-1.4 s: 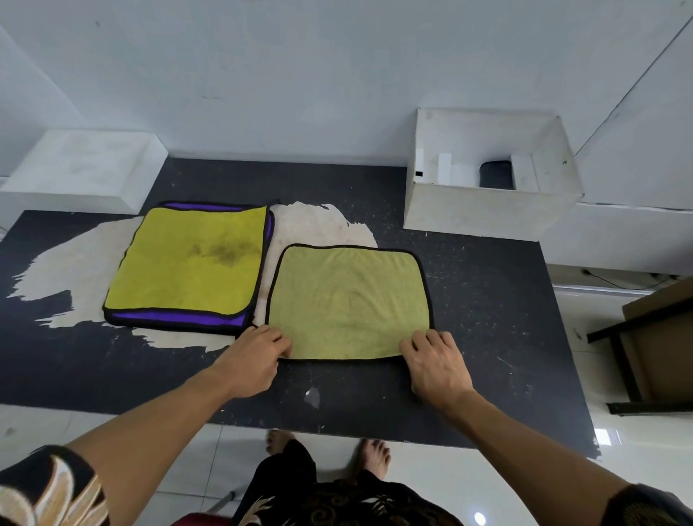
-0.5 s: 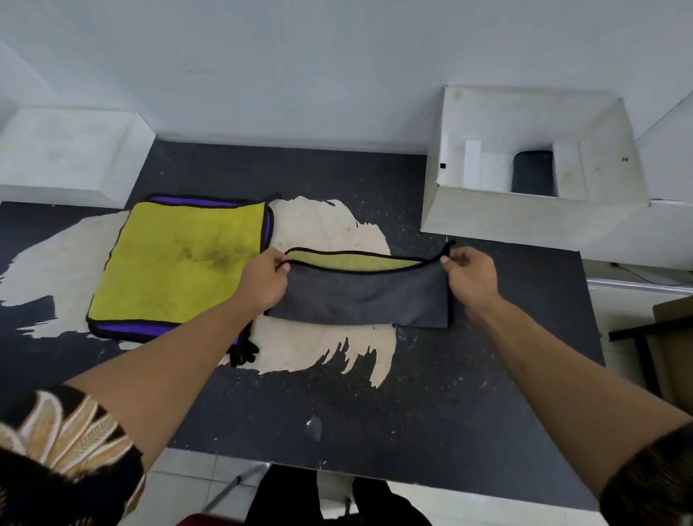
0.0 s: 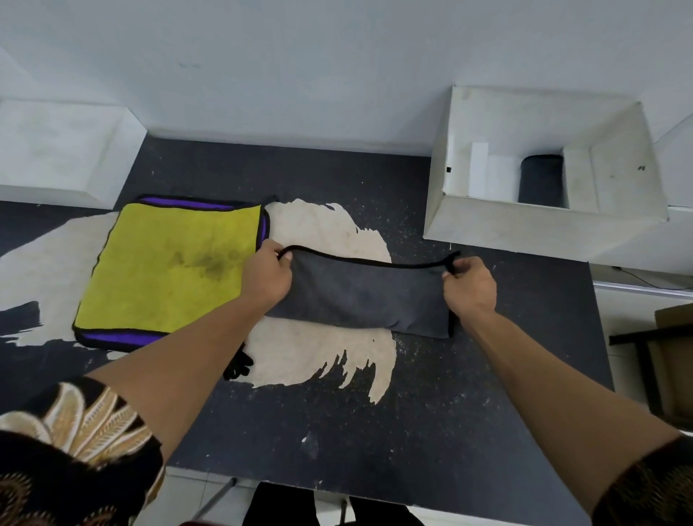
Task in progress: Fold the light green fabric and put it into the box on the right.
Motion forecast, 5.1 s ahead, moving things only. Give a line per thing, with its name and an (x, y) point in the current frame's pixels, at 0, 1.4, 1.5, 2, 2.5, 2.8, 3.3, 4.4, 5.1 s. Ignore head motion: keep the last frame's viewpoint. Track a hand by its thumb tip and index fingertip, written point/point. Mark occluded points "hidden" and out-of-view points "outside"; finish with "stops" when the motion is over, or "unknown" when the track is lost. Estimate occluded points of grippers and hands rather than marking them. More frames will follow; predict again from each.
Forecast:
light green cloth with gray back: (363, 294) (359, 301) (358, 299) (362, 300) (375, 309) (385, 330) (362, 314) (353, 313) (333, 324)
left hand: (286, 252)/(280, 250) (345, 313)/(329, 272) (329, 308)/(305, 269) (284, 294)/(272, 273) (280, 289)/(273, 293) (289, 316)/(279, 310) (459, 296)/(441, 314) (325, 293)/(319, 299) (306, 301)/(289, 280)
right hand: (448, 270)/(457, 262) (379, 312)/(400, 276) (388, 313)/(412, 276) (432, 305)/(467, 299) (459, 319)/(468, 328) (476, 334)/(482, 346) (454, 329)/(454, 313) (326, 348)/(326, 328) (303, 362)/(291, 337)

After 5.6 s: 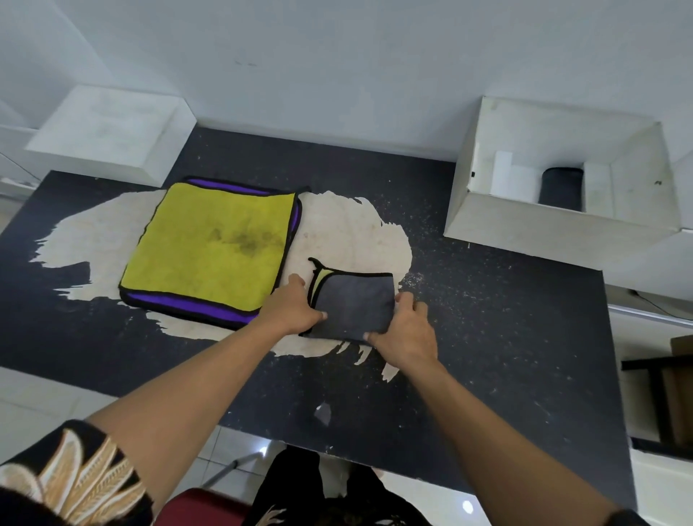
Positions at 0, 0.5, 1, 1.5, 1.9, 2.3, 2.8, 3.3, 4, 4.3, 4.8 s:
light green cloth with gray back: (352, 306) (352, 306) (356, 307) (354, 307) (358, 309) (377, 328) (362, 307) (346, 307) stops
left hand: (326, 314)/(301, 283) (314, 322)/(300, 287) (343, 301)/(338, 264) (331, 308)/(306, 277) (330, 318)/(315, 299) (416, 286)/(374, 266) (368, 277)/(364, 283) (319, 295)/(321, 297) (331, 314)/(327, 302) (323, 301)/(318, 296) (338, 297)/(312, 305)
right hand: (366, 334)/(397, 302) (386, 342)/(396, 314) (369, 330)/(380, 294) (362, 321)/(387, 291) (389, 326)/(395, 325) (401, 327)/(403, 312) (372, 330)/(374, 320) (345, 358)/(335, 352) (342, 345)/(342, 316) (343, 341)/(345, 316) (347, 336)/(341, 322)

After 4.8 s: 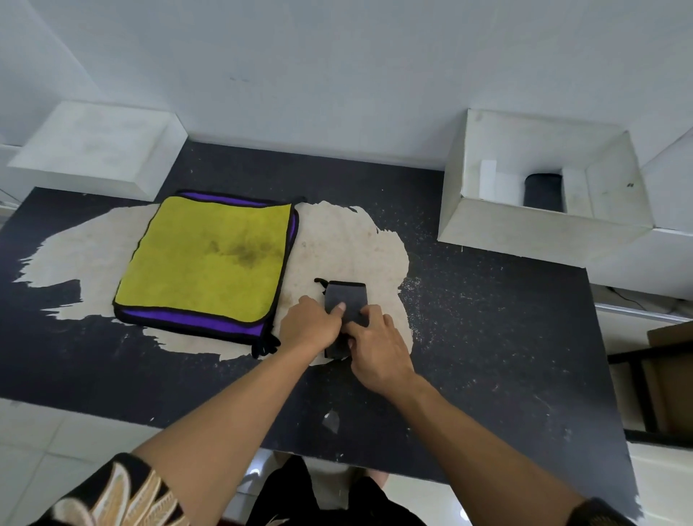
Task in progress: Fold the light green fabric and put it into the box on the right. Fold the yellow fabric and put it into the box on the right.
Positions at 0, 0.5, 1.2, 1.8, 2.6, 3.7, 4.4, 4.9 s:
light green cloth with gray back: (346, 314) (347, 297) (461, 225) (592, 156) (507, 206) (502, 203) (519, 190) (519, 190)
left hand: (340, 303)/(313, 313) (343, 289)/(335, 289) (456, 197)/(441, 194) (561, 158)/(553, 139) (534, 174)/(520, 166) (525, 184)/(512, 175) (446, 176)/(435, 150) (231, 240)/(219, 214)
right hand: (352, 342)/(344, 328) (354, 301)/(351, 298) (457, 207)/(449, 208) (608, 150)/(621, 126) (534, 203)/(533, 198) (524, 200)/(514, 189) (483, 167)/(496, 152) (295, 246)/(313, 222)

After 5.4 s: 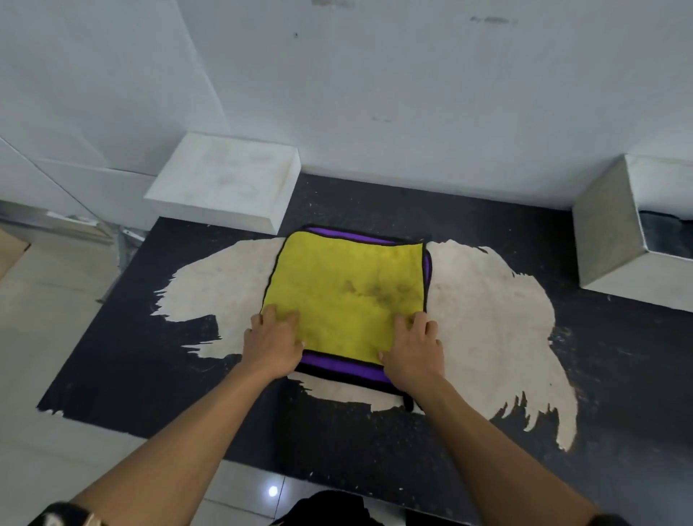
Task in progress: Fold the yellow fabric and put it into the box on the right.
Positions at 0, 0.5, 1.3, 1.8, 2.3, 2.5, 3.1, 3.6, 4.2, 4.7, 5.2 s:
stained yellow cloth with gray back: (346, 296) (347, 297) (348, 298) (348, 297) (350, 282) (354, 270) (359, 269) (476, 227) (521, 359) (546, 391) (537, 388)
left hand: (303, 338)/(296, 309) (290, 325)/(284, 302) (274, 332)/(263, 325) (269, 336)/(270, 334) (257, 275)/(267, 260) (261, 268)/(282, 258) (295, 253)/(280, 260) (391, 183)/(406, 171) (446, 371)/(428, 355) (446, 412)/(447, 397) (508, 403)/(495, 346)
right hand: (379, 350)/(398, 319) (386, 354)/(408, 330) (417, 347)/(427, 330) (409, 333)/(415, 342) (423, 305)/(434, 303) (436, 297)/(424, 283) (437, 292)/(447, 294) (586, 226)/(580, 207) (610, 404)/(610, 391) (664, 462)/(652, 447) (573, 395)/(588, 357)

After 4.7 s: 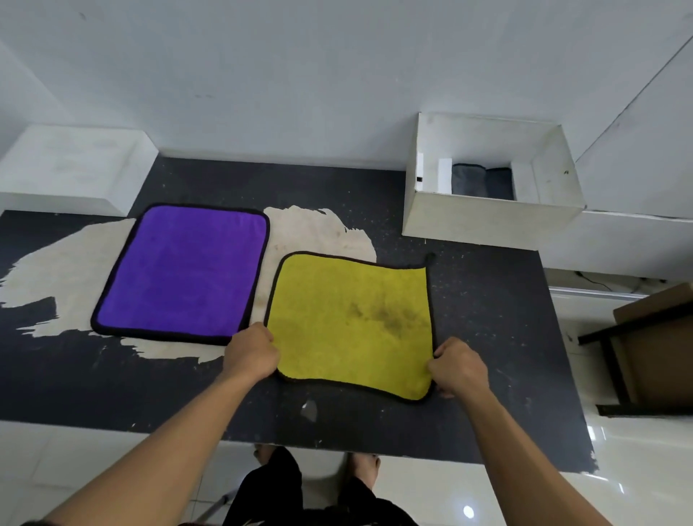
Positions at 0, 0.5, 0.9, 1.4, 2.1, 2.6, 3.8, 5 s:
stained yellow cloth with gray back: (351, 323) (350, 323) (353, 318) (353, 312) (351, 315) (352, 316) (357, 300) (358, 282)
left hand: (262, 352)/(270, 341) (321, 338)/(314, 291) (324, 310)/(315, 268) (329, 303)/(321, 261) (290, 386)/(293, 361) (273, 379)/(293, 355) (287, 325)/(289, 325) (294, 246)/(289, 256)
right hand: (439, 367)/(437, 357) (373, 323)/(395, 291) (383, 295)/(404, 270) (384, 301)/(406, 259) (404, 361)/(414, 333) (401, 373)/(419, 350) (419, 378)/(411, 358) (433, 266)/(437, 267)

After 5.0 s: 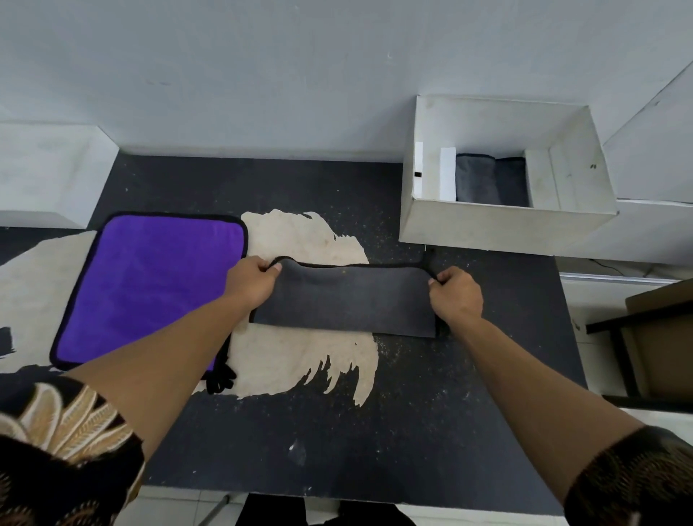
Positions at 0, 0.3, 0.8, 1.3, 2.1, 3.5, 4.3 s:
stained yellow cloth with gray back: (349, 299) (348, 299) (347, 298) (348, 300) (345, 300) (346, 336) (327, 327)
left hand: (275, 261)/(271, 271) (269, 266)/(258, 275) (275, 300)/(252, 270) (305, 312)/(285, 275) (266, 278)/(250, 265) (459, 309)/(433, 326) (295, 311)/(289, 312)
right hand: (434, 279)/(438, 279) (430, 280)/(442, 277) (413, 305)/(440, 280) (386, 314)/(406, 280) (416, 314)/(444, 299) (436, 361)/(432, 332) (295, 360)/(299, 355)

